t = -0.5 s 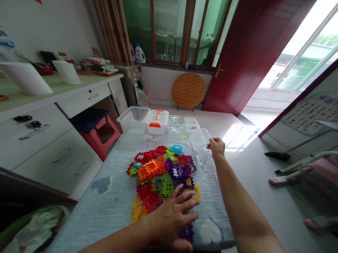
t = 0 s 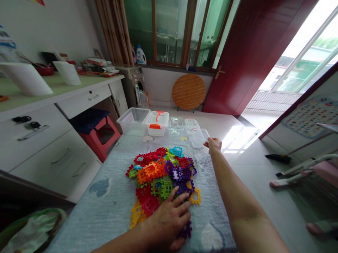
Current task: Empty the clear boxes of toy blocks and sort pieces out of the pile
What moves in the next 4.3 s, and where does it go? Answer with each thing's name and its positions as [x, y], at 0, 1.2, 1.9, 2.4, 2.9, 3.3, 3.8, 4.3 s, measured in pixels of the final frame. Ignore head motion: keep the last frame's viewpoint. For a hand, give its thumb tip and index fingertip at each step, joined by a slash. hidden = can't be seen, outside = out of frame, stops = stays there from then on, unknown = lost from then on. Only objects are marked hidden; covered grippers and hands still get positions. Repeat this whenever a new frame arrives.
pile of colorful toy blocks: [163, 184] [161, 182] [158, 182] [155, 182] [156, 182] stops
left hand: [187, 243]/[191, 218] [158, 198]/[152, 168] [156, 178]/[150, 157] [152, 223]/[149, 186] [164, 198]/[167, 175] [171, 178]/[167, 154] [139, 163]/[142, 155] [143, 182]/[135, 155]
right hand: [207, 139]/[210, 138] [169, 182]/[172, 157] [172, 167]/[172, 157] [175, 204]/[175, 167] [171, 185]/[172, 166] [169, 164]/[170, 152] [167, 155]/[170, 151] [149, 159]/[154, 149]

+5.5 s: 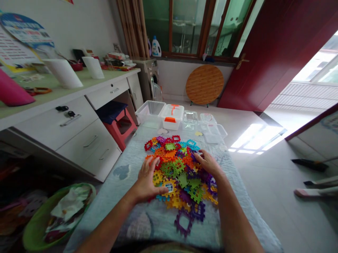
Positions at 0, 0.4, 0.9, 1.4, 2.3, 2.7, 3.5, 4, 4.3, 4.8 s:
pile of colorful toy blocks: [178, 174] [177, 176] [176, 174] [180, 175] [177, 173] [177, 174] [180, 181] [175, 178] [174, 177] [171, 175]
left hand: [167, 189]/[159, 159] [178, 194]/[172, 159] [175, 164]/[168, 146] [160, 150]/[156, 142] [158, 138]/[161, 139] [167, 135]/[166, 134] [178, 192]/[179, 171] [190, 228]/[198, 203] [189, 212]/[192, 195] [190, 208]/[190, 187]
right hand: [194, 154]/[196, 153] [179, 159]/[179, 152] [178, 154]/[176, 148] [195, 151]/[194, 153] [180, 140]/[180, 141] [166, 143]/[168, 138] [204, 171]/[203, 159] [198, 206]/[202, 178] [194, 198]/[191, 178] [181, 166]/[175, 152]

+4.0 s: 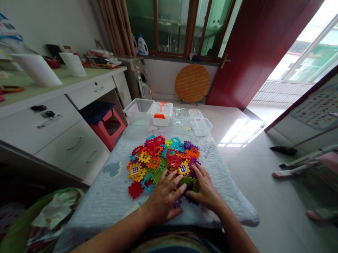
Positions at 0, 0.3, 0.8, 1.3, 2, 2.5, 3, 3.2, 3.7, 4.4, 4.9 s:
left hand: [181, 210]/[187, 187] [180, 196]/[181, 181] [180, 193]/[179, 174] [180, 191]/[180, 176] [182, 194]/[180, 178] [181, 192]/[178, 176] [164, 139]/[162, 139] [165, 144]/[161, 143] [165, 140]/[157, 142] [181, 150]/[183, 148] [169, 151]/[175, 152]
right hand: [188, 192]/[191, 167] [184, 184]/[180, 166] [171, 157]/[164, 145] [195, 159]/[192, 155] [191, 157]/[187, 151] [175, 164]/[169, 156] [199, 148]/[196, 144] [201, 149]/[198, 145] [203, 151]/[199, 145] [192, 153]/[187, 145] [190, 152]/[187, 148]

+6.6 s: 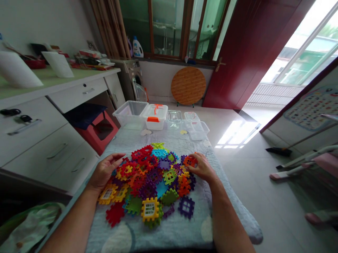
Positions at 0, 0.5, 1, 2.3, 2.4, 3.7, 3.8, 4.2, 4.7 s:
orange toy block: [200, 156] [202, 154] [203, 154] [202, 149] stops
orange toy block: [190, 161] [197, 158] [198, 158] [201, 148] stops
right hand: [188, 166]/[188, 158] [206, 151]/[203, 156] [199, 158]/[203, 149] [200, 150]/[207, 144] [199, 150]/[207, 145] [193, 154]/[196, 147] [188, 162]/[187, 152] [189, 161]/[187, 152] [170, 163]/[168, 162]

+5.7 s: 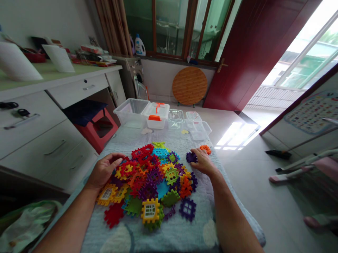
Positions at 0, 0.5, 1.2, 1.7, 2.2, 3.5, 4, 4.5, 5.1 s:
purple toy block: [191, 159] [191, 157] [194, 152] stops
purple toy block: [191, 157] [191, 156] [194, 151] stops
red toy block: hidden hidden hidden hidden hidden [138, 154] [135, 152] [126, 148] [126, 150]
left hand: [124, 159]/[124, 157] [124, 159]/[125, 157] [124, 159]/[125, 157] [124, 159]/[125, 157] [124, 159]/[125, 157] [135, 152]/[137, 148] [137, 158]/[138, 153] [126, 146]/[130, 147] [147, 149]/[145, 147]
right hand: [193, 163]/[190, 152] [189, 159]/[193, 153] [209, 146]/[209, 141] [196, 156]/[191, 147] [197, 156]/[192, 147] [188, 158]/[187, 157] stops

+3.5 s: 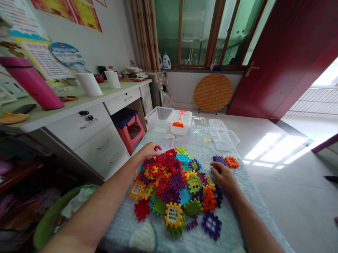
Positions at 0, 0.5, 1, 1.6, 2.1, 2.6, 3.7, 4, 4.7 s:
red toy block: [162, 157] [160, 155] [152, 151] stops
red toy block: [171, 154] [171, 154] [171, 154] [171, 154] [168, 146] [160, 148] [152, 151] stops
left hand: [160, 155]/[161, 152] [162, 161]/[162, 156] [153, 149]/[156, 150] [170, 153]/[168, 151] [167, 145]/[166, 144] [158, 151]/[162, 144] [148, 152]/[155, 146] [147, 158]/[155, 150] [148, 157]/[154, 152]

